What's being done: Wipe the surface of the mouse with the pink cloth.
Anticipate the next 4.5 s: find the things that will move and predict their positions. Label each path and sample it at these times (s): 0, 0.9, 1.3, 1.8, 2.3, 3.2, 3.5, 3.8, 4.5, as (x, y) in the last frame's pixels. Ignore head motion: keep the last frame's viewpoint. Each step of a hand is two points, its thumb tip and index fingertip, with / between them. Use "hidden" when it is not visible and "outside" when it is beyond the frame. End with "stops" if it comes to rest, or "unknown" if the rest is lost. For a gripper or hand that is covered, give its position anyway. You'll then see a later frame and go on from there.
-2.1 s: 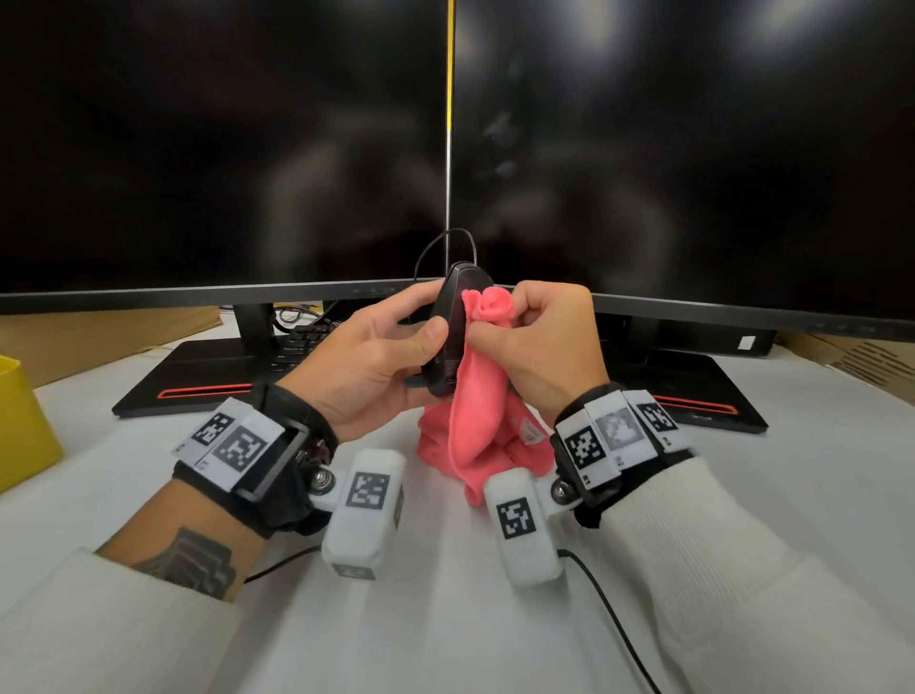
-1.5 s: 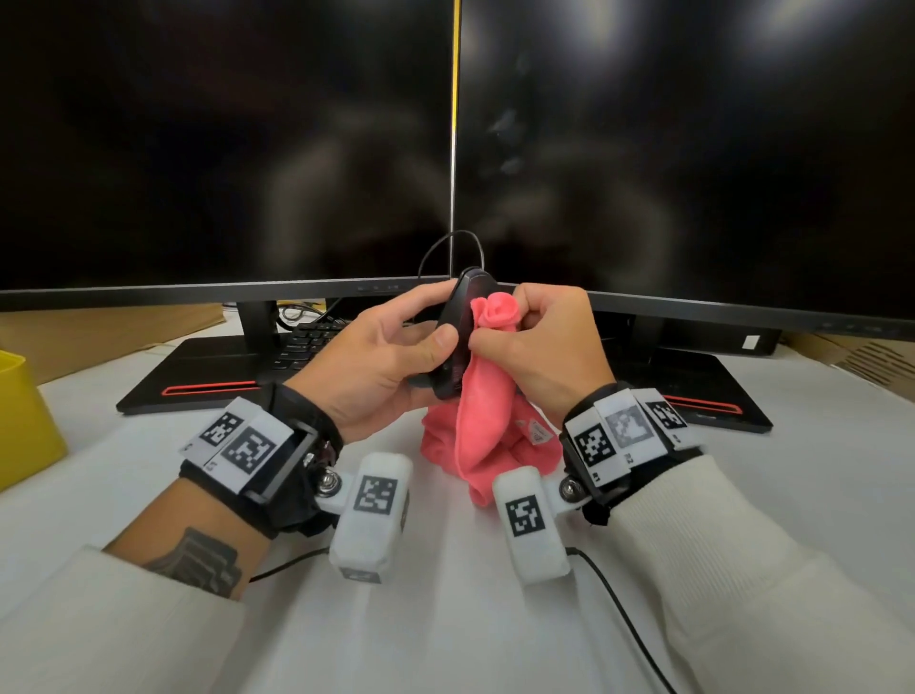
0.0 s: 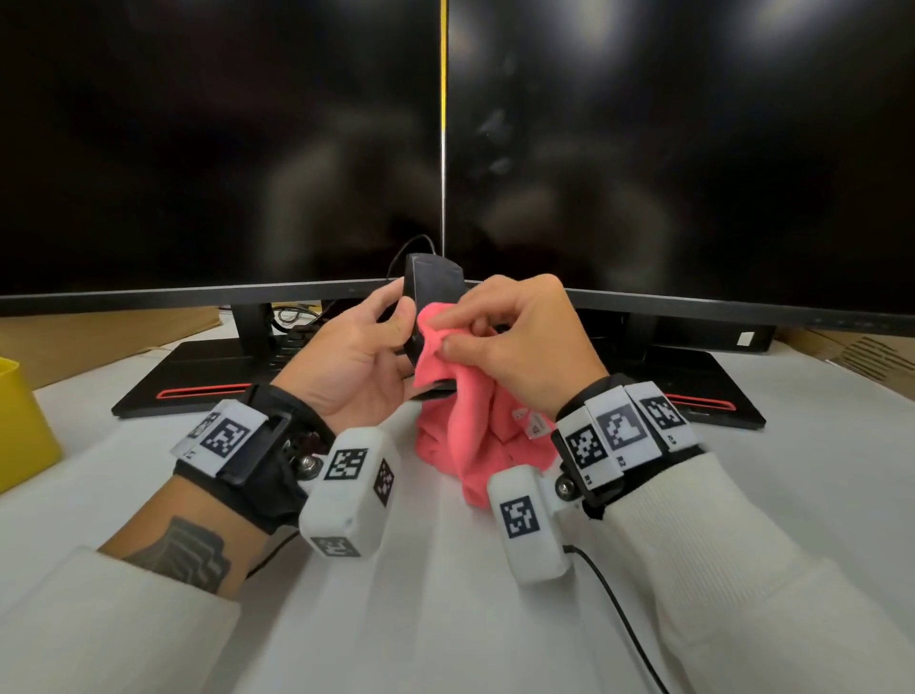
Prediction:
black wired mouse: (432, 298) (470, 349) (456, 328) (442, 314) (433, 311) (441, 319) (461, 334) (469, 319) (486, 302)
pink cloth: (475, 408) (500, 373) (481, 382) (471, 380) (475, 358) (470, 379) (484, 376) (492, 379) (470, 392)
left hand: (418, 305)/(424, 284) (449, 351)/(455, 287) (458, 352)/(427, 275) (454, 339)/(416, 270) (456, 343)/(395, 265) (457, 362)/(419, 277) (443, 345)/(435, 296) (444, 378)/(447, 324) (415, 353)/(441, 329)
right hand: (441, 346)/(433, 322) (519, 281)/(515, 270) (504, 273)/(458, 290) (467, 353)/(455, 329) (494, 354)/(500, 352) (475, 348)/(464, 347) (501, 333)/(485, 308) (506, 315)/(495, 306) (513, 332)/(491, 290)

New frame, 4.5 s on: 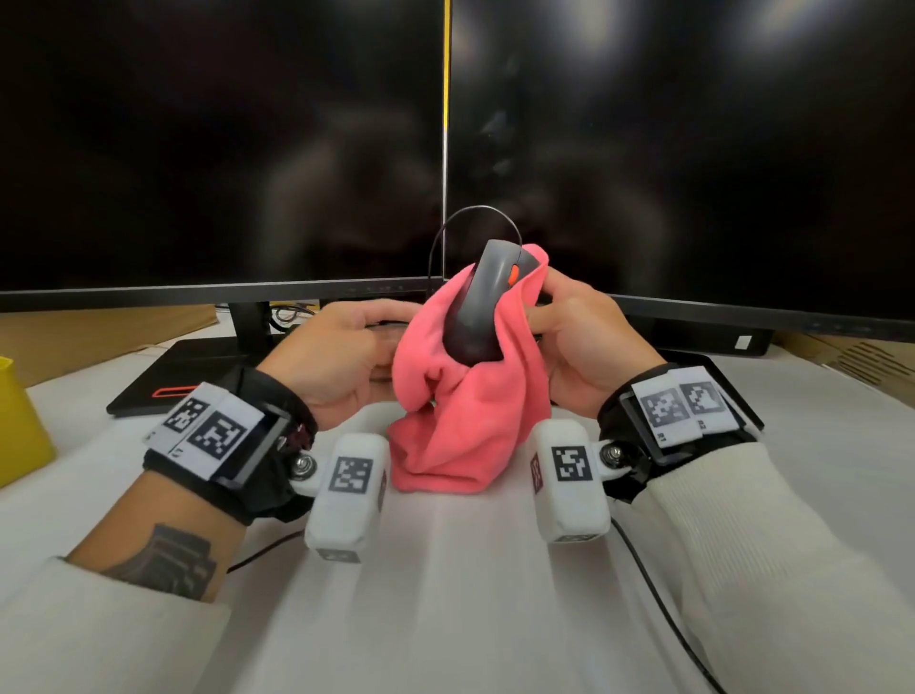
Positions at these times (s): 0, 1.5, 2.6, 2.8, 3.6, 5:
black wired mouse: (486, 303) (469, 303) (458, 318) (450, 331) (454, 347) (442, 413)
pink cloth: (469, 393) (454, 433) (445, 436) (445, 435) (444, 429) (449, 467)
left hand: (415, 353)/(441, 330) (457, 378)/(459, 352) (431, 284)/(422, 348) (417, 282)/(436, 308) (407, 299)/(420, 306) (439, 307)/(442, 309)
right hand: (513, 334)/(491, 291) (455, 375)/(451, 298) (427, 390)/(424, 332) (463, 311)/(454, 350) (469, 361)/(452, 290) (452, 313)/(458, 311)

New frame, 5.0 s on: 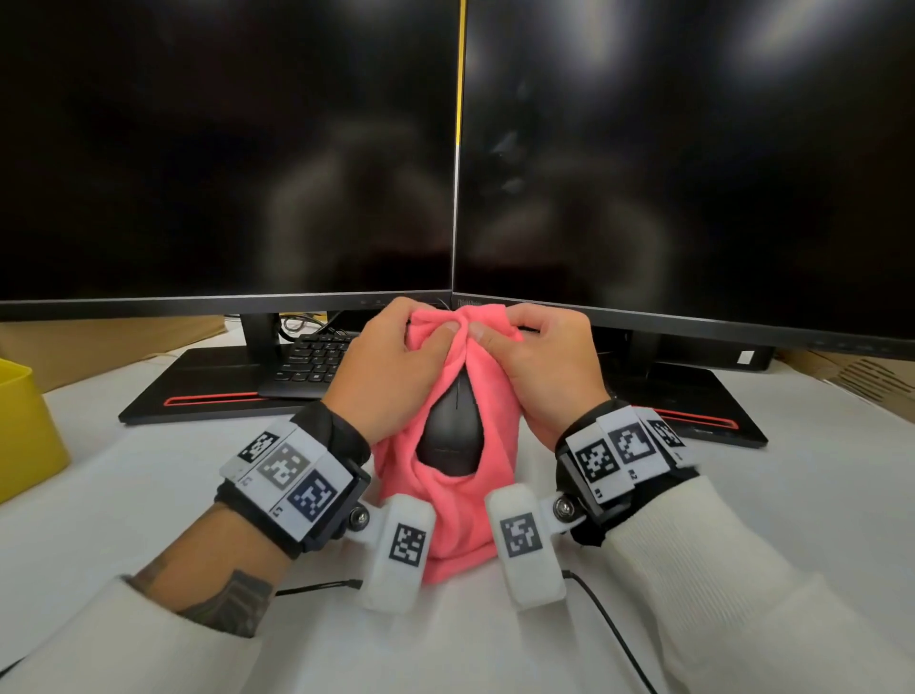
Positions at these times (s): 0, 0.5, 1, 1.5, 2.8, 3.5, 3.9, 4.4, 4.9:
black wired mouse: (453, 426) (483, 429) (493, 370) (504, 308) (500, 334) (525, 303) (502, 316) (488, 334) (470, 331)
pink cloth: (460, 479) (476, 404) (454, 406) (457, 390) (447, 422) (422, 413) (401, 433) (439, 402) (451, 419)
left hand: (453, 322)/(454, 324) (504, 392)/(497, 372) (483, 360)/(476, 356) (488, 353)/(467, 309) (449, 344)/(481, 347) (441, 332)/(405, 371) (400, 316)/(390, 370) (438, 355)/(459, 317) (443, 298)/(485, 345)
right hand: (465, 328)/(470, 326) (498, 310)/(514, 305) (502, 305)/(512, 307) (566, 291)/(521, 303) (480, 312)/(502, 307) (542, 272)/(518, 286) (512, 282)/(484, 299) (469, 308)/(469, 308) (453, 326)/(468, 316)

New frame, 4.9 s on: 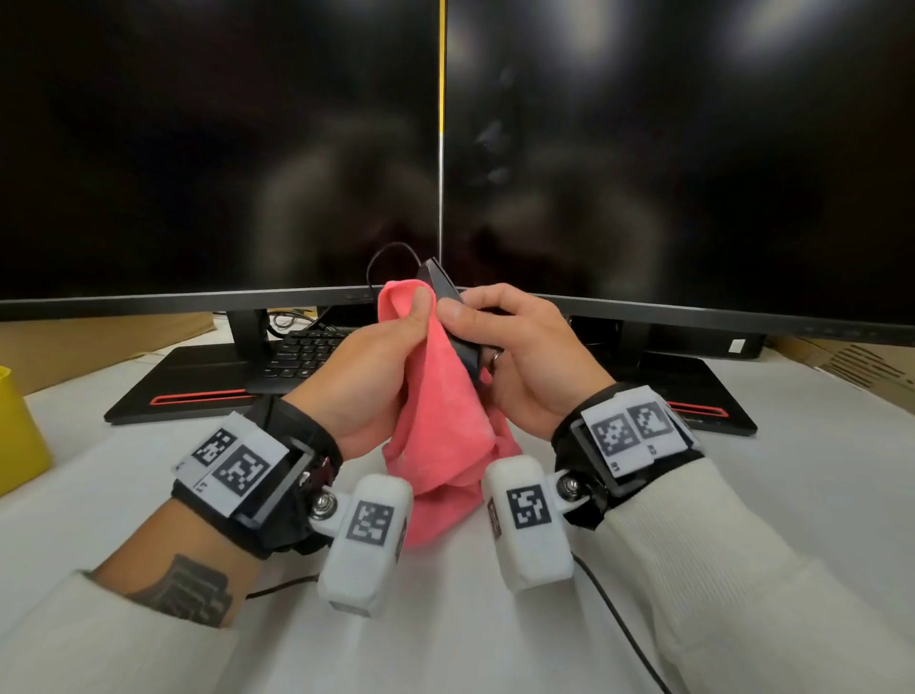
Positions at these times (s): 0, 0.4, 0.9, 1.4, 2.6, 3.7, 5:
black wired mouse: (455, 323) (470, 327) (456, 323) (437, 330) hidden hidden hidden
pink cloth: (437, 412) (444, 404) (433, 408) (441, 404) (443, 415) (429, 389) (408, 372)
left hand: (426, 290)/(471, 338) (409, 310)/(445, 310) (430, 325)/(447, 310) (426, 283)/(439, 304) (444, 297)/(468, 329) (427, 295)/(417, 286) (394, 285)/(386, 277)
right hand: (436, 318)/(452, 308) (435, 348)/(480, 315) (422, 357)/(448, 311) (444, 340)/(465, 348) (452, 325)/(451, 322) (443, 327)/(440, 364) (430, 352)/(417, 298)

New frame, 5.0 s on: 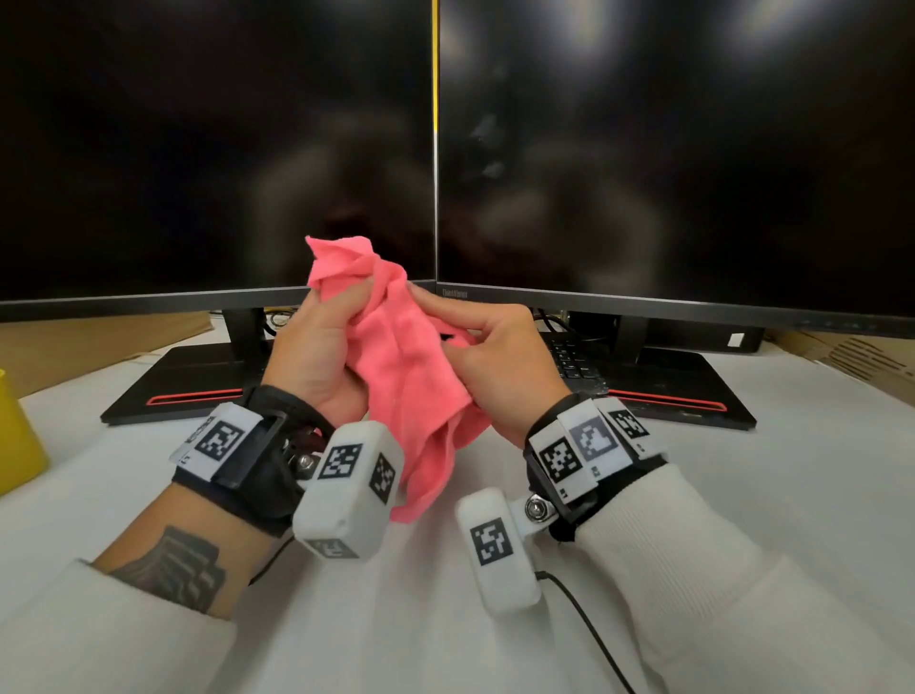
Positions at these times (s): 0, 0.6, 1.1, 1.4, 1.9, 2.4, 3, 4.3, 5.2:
black wired mouse: hidden (386, 310) (403, 310) (408, 311) (408, 298) hidden hidden (447, 282) (452, 299)
pink cloth: (403, 369) (383, 364) (398, 365) (376, 345) (405, 366) (410, 395) (383, 373) (435, 388) (430, 385)
left hand: (388, 281)/(380, 273) (305, 245)/(350, 284) (381, 280)/(379, 283) (345, 270)/(365, 291) (378, 271)/(389, 306) (436, 293)/(430, 296) (359, 288)/(372, 291) (462, 341)/(466, 341) (407, 312)/(392, 342)
right hand: (425, 348)/(411, 294) (428, 393)/(404, 287) (434, 344)/(428, 320) (398, 395)/(412, 292) (436, 322)/(434, 301) (419, 346)/(422, 341) (395, 389)/(390, 340) (461, 343)/(478, 263) (483, 307)/(466, 258)

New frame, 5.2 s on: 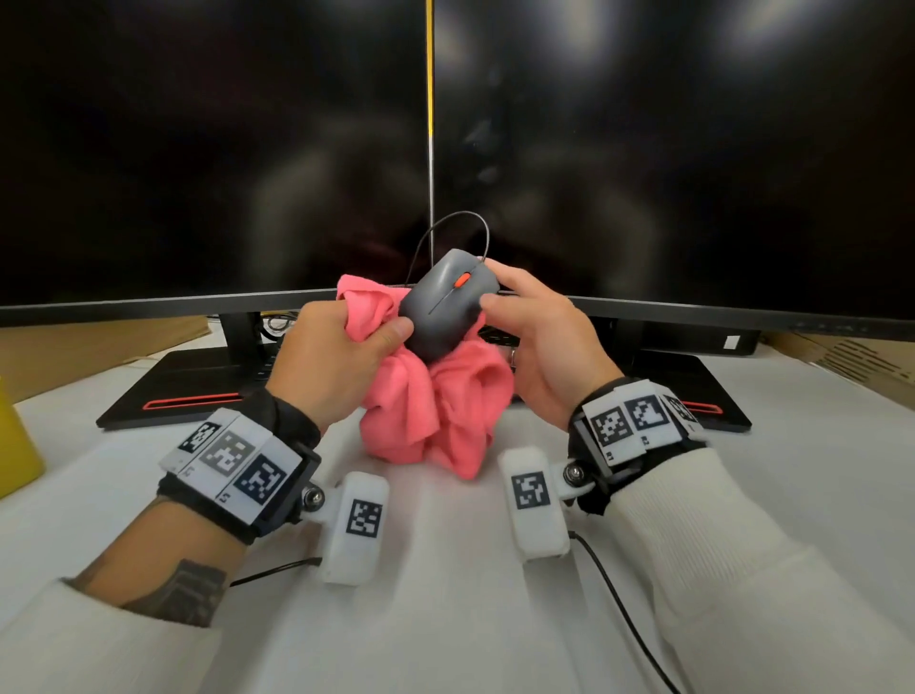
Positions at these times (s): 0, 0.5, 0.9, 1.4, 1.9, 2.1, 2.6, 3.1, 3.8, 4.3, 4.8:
black wired mouse: (448, 303) (469, 310) (499, 304) (474, 279) (461, 292) (452, 294) (447, 293) (443, 292) (436, 309) (431, 320) (429, 302)
pink cloth: (426, 389) (431, 405) (401, 350) (443, 376) (442, 380) (433, 373) (428, 372) (431, 377) (423, 377) (416, 378) (418, 369)
left hand: (402, 316)/(388, 346) (418, 325)/(419, 329) (345, 300)/(387, 275) (463, 347)/(448, 296) (447, 352)/(442, 300) (436, 315)/(430, 314) (418, 262)/(441, 281) (432, 294)/(442, 289) (434, 298)/(436, 294) (385, 281)/(438, 296) (390, 277)/(428, 288)
right hand: (478, 311)/(461, 262) (477, 344)/(486, 288) (502, 331)/(513, 269) (455, 348)/(447, 277) (445, 365)/(436, 281) (435, 372)/(429, 289) (427, 378)/(430, 310) (439, 345)/(419, 280) (427, 373)/(399, 309) (438, 367)/(412, 308) (432, 366)/(406, 322)

